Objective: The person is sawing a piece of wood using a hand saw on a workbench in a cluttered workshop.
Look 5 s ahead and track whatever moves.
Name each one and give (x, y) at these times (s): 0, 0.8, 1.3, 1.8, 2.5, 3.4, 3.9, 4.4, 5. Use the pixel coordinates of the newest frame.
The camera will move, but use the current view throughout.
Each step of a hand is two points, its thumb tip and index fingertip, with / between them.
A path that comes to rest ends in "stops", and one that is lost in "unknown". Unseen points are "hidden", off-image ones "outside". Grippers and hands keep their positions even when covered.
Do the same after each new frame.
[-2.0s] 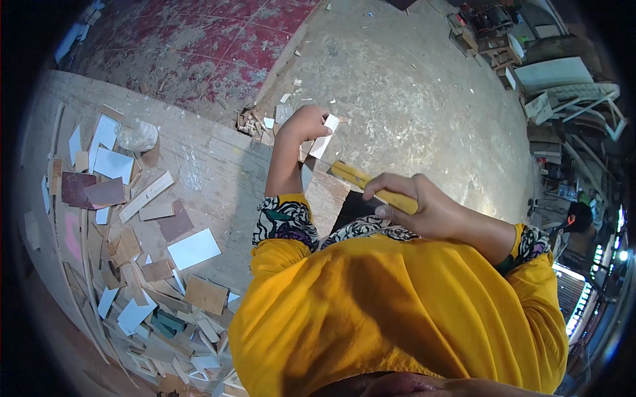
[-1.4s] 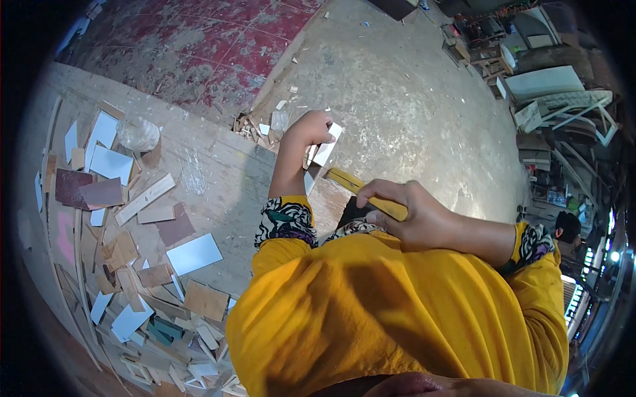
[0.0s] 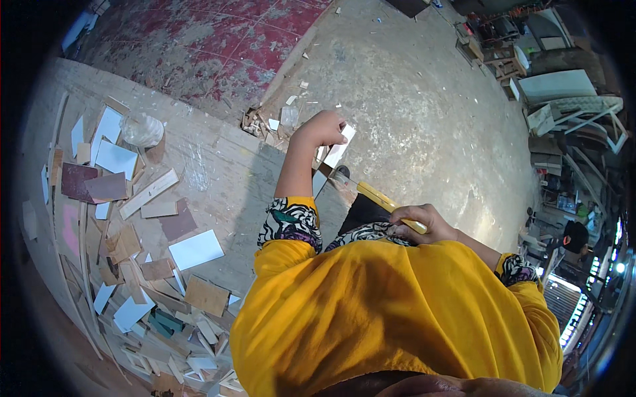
hand saw with yellow handle: (358, 187) (359, 190) (345, 193) (340, 216) (351, 224) (365, 219) (414, 190) (385, 188) (368, 156)
long wooden strip: (318, 183) (318, 183) (279, 252) (276, 266) (269, 263) (260, 269) (250, 258) (250, 258) (254, 253)
short wooden block: (340, 145) (352, 170) (352, 170) (352, 170) (352, 170) (352, 170) (348, 194) (304, 175) (306, 166)
left hand: (344, 144)/(341, 132) (310, 131)/(306, 118) (312, 187)/(305, 175) (303, 205)/(292, 196) (297, 208)/(287, 200) (288, 200)/(278, 193) (305, 186)/(297, 168) (284, 169)/(275, 160) (289, 174)/(273, 167)
right hand: (398, 232)/(392, 223) (391, 235)/(385, 225) (381, 237)/(375, 227) (380, 244)/(374, 223) (388, 246)/(383, 233) (406, 242)/(401, 224) (440, 223)/(442, 203) (421, 218)/(419, 199) (420, 175)/(408, 156)

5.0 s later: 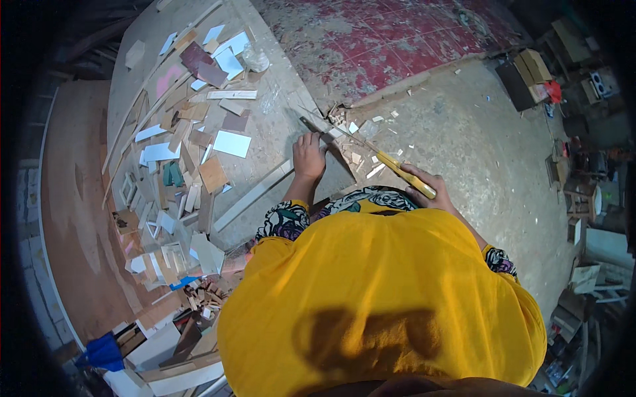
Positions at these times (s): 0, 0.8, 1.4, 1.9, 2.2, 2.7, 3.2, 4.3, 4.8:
hand saw with yellow handle: (372, 149) (373, 159) (335, 177) (327, 187) (326, 192) (326, 195) (320, 192) (329, 198) (327, 198)
long wooden strip: (266, 185) (260, 189) (239, 196) (233, 194) (232, 194) (234, 190) (234, 190) (236, 203) (232, 205)
short wooden block: (331, 136) (328, 135) (300, 139) stops
left hand: (325, 147)/(318, 135) (314, 153)/(307, 141) (281, 147)/(274, 138) (282, 148)/(275, 137) (282, 149)/(276, 139) (282, 149)/(277, 141) (278, 145)/(273, 138) (282, 155)/(276, 146) (281, 153)/(275, 144)
right hand: (407, 192)/(403, 167) (409, 202)/(408, 180) (375, 219)/(369, 197) (359, 232)/(357, 212) (355, 241)/(353, 220) (352, 244)/(348, 225) (342, 243)/(342, 222) (358, 250)/(356, 229) (358, 248)/(355, 223)

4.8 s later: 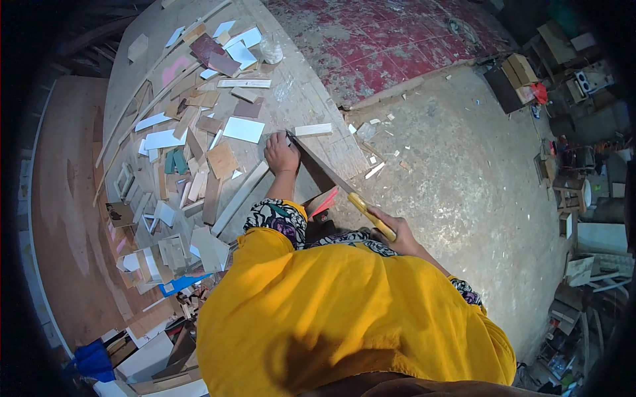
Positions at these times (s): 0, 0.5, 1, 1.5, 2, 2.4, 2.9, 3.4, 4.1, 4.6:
hand saw with yellow handle: (341, 185) (320, 169) (385, 160) (355, 160) (272, 110) (266, 104) stops
long wooden strip: (246, 187) (245, 185) (245, 178) (245, 178) (245, 178) (245, 178) (249, 181) (268, 190) (266, 193) (274, 187)
short wooden block: (313, 129) (313, 129) (317, 133) (256, 123) (240, 168) (271, 162) (356, 161) (343, 162) (317, 165) (322, 160)
left hand: (291, 143)/(285, 135) (292, 149)/(287, 139) (316, 141)/(310, 125) (263, 118)/(266, 117) (231, 158)/(249, 150) (272, 160)/(272, 150) (280, 168)/(273, 158) (305, 181)/(301, 168) (318, 176)/(309, 162) (314, 176)/(306, 164)
right hand: (375, 232)/(372, 207) (349, 214)/(348, 191) (407, 206)/(412, 185) (384, 202)/(385, 181) (300, 137)/(287, 127) (275, 159)/(279, 150) (350, 166)/(350, 156) (350, 171)/(347, 158) (329, 164)/(316, 152) (347, 160)/(337, 144)

